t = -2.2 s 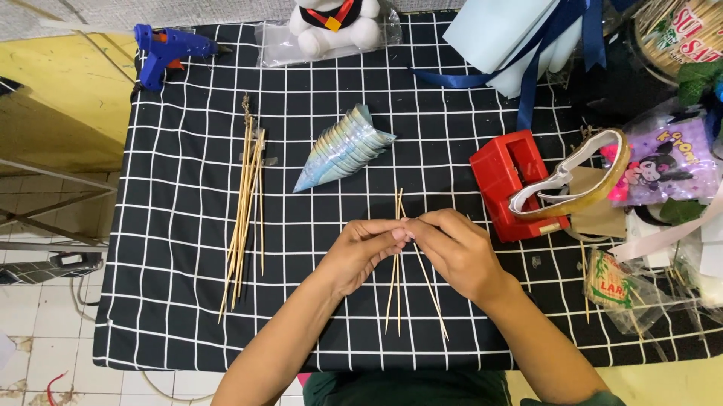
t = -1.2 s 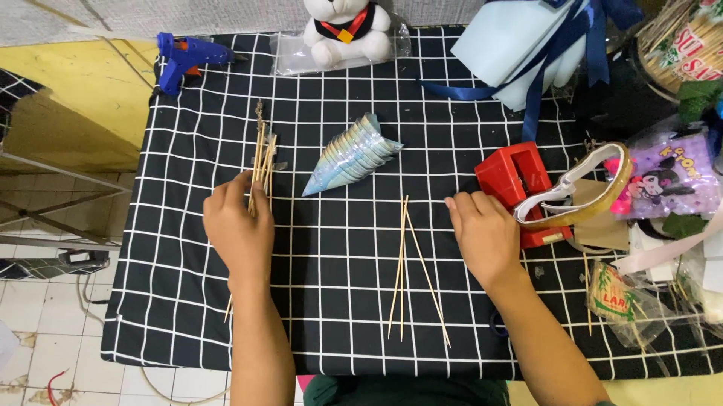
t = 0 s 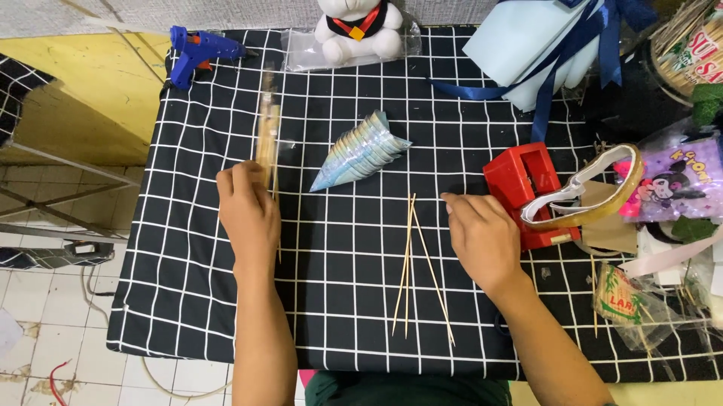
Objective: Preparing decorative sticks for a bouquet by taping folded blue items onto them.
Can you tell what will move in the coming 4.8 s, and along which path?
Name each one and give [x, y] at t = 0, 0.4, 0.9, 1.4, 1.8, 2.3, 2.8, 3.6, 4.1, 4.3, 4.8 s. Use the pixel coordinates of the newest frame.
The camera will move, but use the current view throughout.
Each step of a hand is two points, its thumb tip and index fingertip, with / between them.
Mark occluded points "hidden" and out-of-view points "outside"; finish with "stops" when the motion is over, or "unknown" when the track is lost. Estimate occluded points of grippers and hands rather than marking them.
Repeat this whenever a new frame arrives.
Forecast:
bundle of wooden skewers with dried sprig: [264, 180] [338, 193] [348, 188] [324, 191] [320, 188] [270, 163] [290, 205] stops
single wooden skewer: hidden hidden [404, 227] [425, 229] [421, 234] [424, 242] [417, 242] [422, 279] [418, 292] [419, 289] [414, 287]
left hand: [253, 182]/[258, 169] [339, 205]/[331, 192] [349, 207]/[350, 202] [314, 207]/[332, 199] [305, 207]/[328, 195] [268, 188]/[275, 171] [318, 182]/[320, 177] [428, 268]/[436, 256] [429, 284]/[434, 274] [430, 280]/[434, 270] [430, 276]/[440, 275]
right hand: [451, 206]/[444, 200] [377, 249]/[366, 226] [407, 228]/[391, 228] [421, 228]/[406, 228] [428, 238]/[409, 240] [434, 250]/[417, 249] [430, 255]/[412, 252] [446, 243]/[433, 236] [481, 218]/[477, 210] [458, 245]/[456, 221] [467, 234]/[461, 231]

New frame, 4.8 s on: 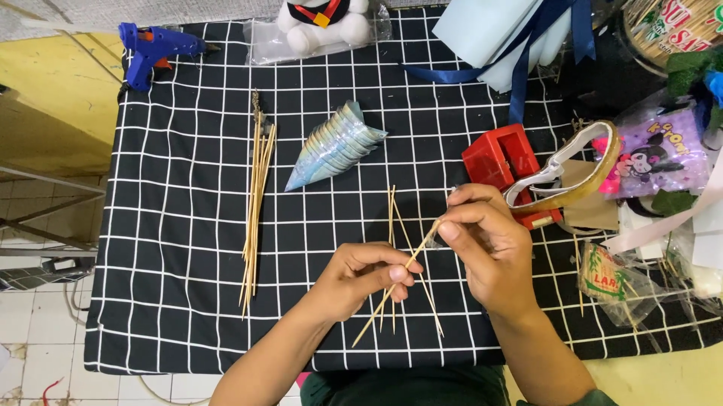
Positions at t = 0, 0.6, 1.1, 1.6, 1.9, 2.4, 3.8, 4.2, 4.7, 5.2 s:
bundle of wooden skewers with dried sprig: [255, 210] [255, 210] [255, 210] [255, 210] [255, 210] [255, 210] [240, 202] [226, 186] [337, 224] [359, 230]
single wooden skewer: [396, 282] [383, 267] [358, 267] [382, 261] [380, 276] [377, 271] [374, 279] stops
left hand: [409, 271]/[419, 269] [392, 262]/[404, 266] [375, 247]/[380, 252] [386, 236]/[386, 227] [401, 237]/[394, 205] [388, 225]/[390, 213] [251, 194]/[244, 184] [232, 188]/[227, 177] [349, 225]/[348, 198] [379, 234]/[372, 207]
right hand: [443, 226]/[437, 223] [444, 232]/[441, 232] [524, 182]/[519, 189] [476, 182]/[478, 172] [459, 181]/[460, 180] [454, 196]/[448, 197] [457, 206]/[454, 200] [438, 195]/[442, 192] [406, 224]/[399, 218] [376, 249]/[377, 245]

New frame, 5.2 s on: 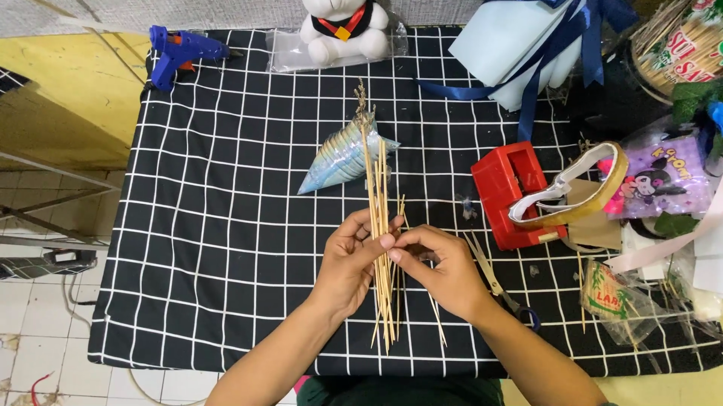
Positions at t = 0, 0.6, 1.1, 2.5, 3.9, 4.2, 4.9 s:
bundle of wooden skewers with dried sprig: [378, 231] [371, 233] [354, 220] [321, 220] [366, 196] [364, 212] [352, 211]
single wooden skewer with tape remnants: hidden [419, 252] [456, 232] [398, 262] [392, 263] [383, 273] [387, 272]
left hand: [393, 239]/[386, 212] [387, 237]/[388, 215] [360, 235]/[369, 223] [360, 232]/[368, 212] [412, 225]/[428, 231] [405, 238]/[416, 250] [401, 240]/[414, 242]
right hand: [389, 253]/[389, 249] [424, 249]/[409, 243] [463, 235]/[451, 230] [403, 273]/[392, 275] [449, 205]/[434, 213] [449, 218]/[432, 227] [446, 226]/[489, 221]

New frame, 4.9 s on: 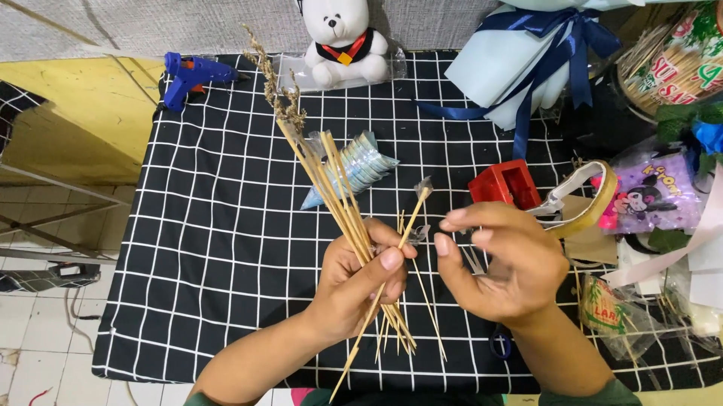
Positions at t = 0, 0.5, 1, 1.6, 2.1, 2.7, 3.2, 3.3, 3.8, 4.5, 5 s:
bundle of wooden skewers with dried sprig: [351, 226] [354, 226] [354, 226] [362, 230] [377, 233] [353, 207] [355, 208] [356, 209] [359, 216] [353, 226] [397, 291]
single wooden skewer with tape remnants: [384, 284] [388, 291] [390, 291] [390, 291] [382, 290] [360, 279] [357, 283] [358, 284] [368, 292] [380, 283] [380, 279]
left hand: [397, 253]/[410, 255] [406, 262]/[410, 262] [413, 266]/[416, 266] [405, 263]/[424, 275] [410, 261]/[420, 279] [394, 229]/[405, 236] [397, 230]/[406, 234] [396, 232]/[406, 236] [405, 248]/[414, 253] [407, 257]/[411, 239] [410, 255]/[412, 241]
right hand: [440, 240]/[479, 236] [414, 239]/[430, 263] [482, 242]/[473, 202] [476, 219]/[463, 213] [491, 218]/[476, 225] [490, 186]/[479, 183] [456, 221]/[452, 219] [458, 224]/[455, 223] [441, 224]/[437, 209] [435, 249]/[428, 254] [430, 249]/[423, 248]

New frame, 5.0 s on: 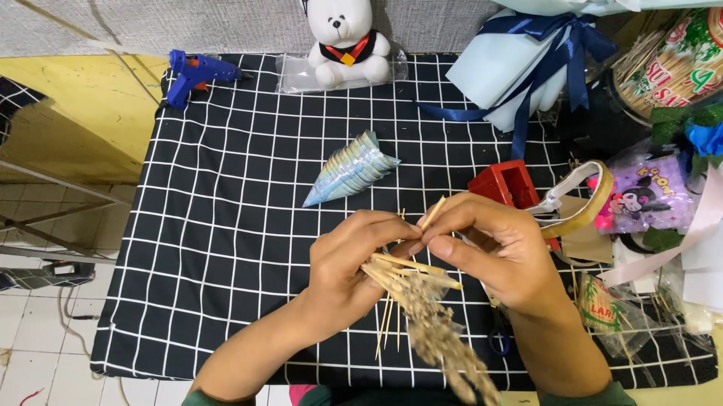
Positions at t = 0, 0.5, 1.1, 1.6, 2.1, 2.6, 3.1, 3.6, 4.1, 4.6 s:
bundle of wooden skewers with dried sprig: [401, 282] [408, 288] [396, 284] [408, 285] [340, 201] [347, 214] [367, 217] [354, 210] [350, 210] [388, 222]
single wooden skewer with tape remnants: [384, 271] [385, 277] [377, 271] [377, 280] [363, 280] [368, 287] [366, 288] [383, 269] [380, 272] [376, 277]
left hand: [414, 248]/[416, 234] [417, 254]/[416, 232] [410, 254]/[414, 237] [417, 244]/[416, 230] [407, 232]/[410, 227] [406, 238]/[411, 234] [404, 265]/[414, 222] [411, 248]/[423, 245] [413, 252]/[418, 246] [418, 253]/[424, 240]
right hand: [433, 242]/[426, 241] [431, 247]/[427, 242] [435, 237]/[431, 237] [431, 236]/[424, 233] [429, 237]/[419, 234] [440, 245]/[430, 243] [460, 231]/[451, 235] [478, 245]/[448, 216] [484, 207]/[513, 210] [441, 227]/[444, 220]

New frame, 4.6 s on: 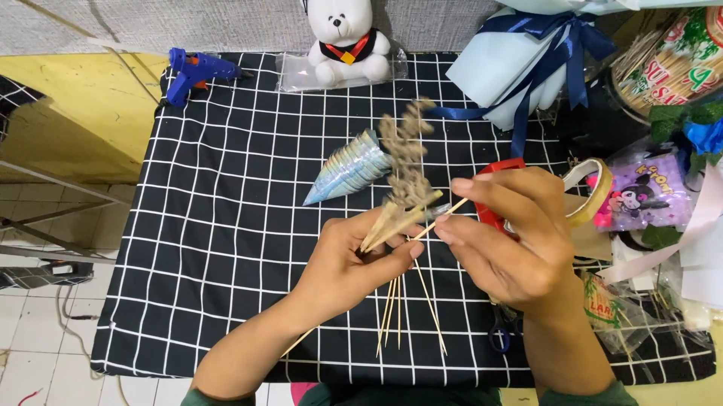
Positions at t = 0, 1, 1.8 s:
bundle of wooden skewers with dried sprig: [390, 220] [418, 250] [393, 226]
left hand: [420, 250]/[426, 237] [412, 258]/[418, 248] [414, 250]/[413, 258]
right hand: [443, 224]/[446, 217] [505, 258]/[470, 207] [454, 212]/[446, 219]

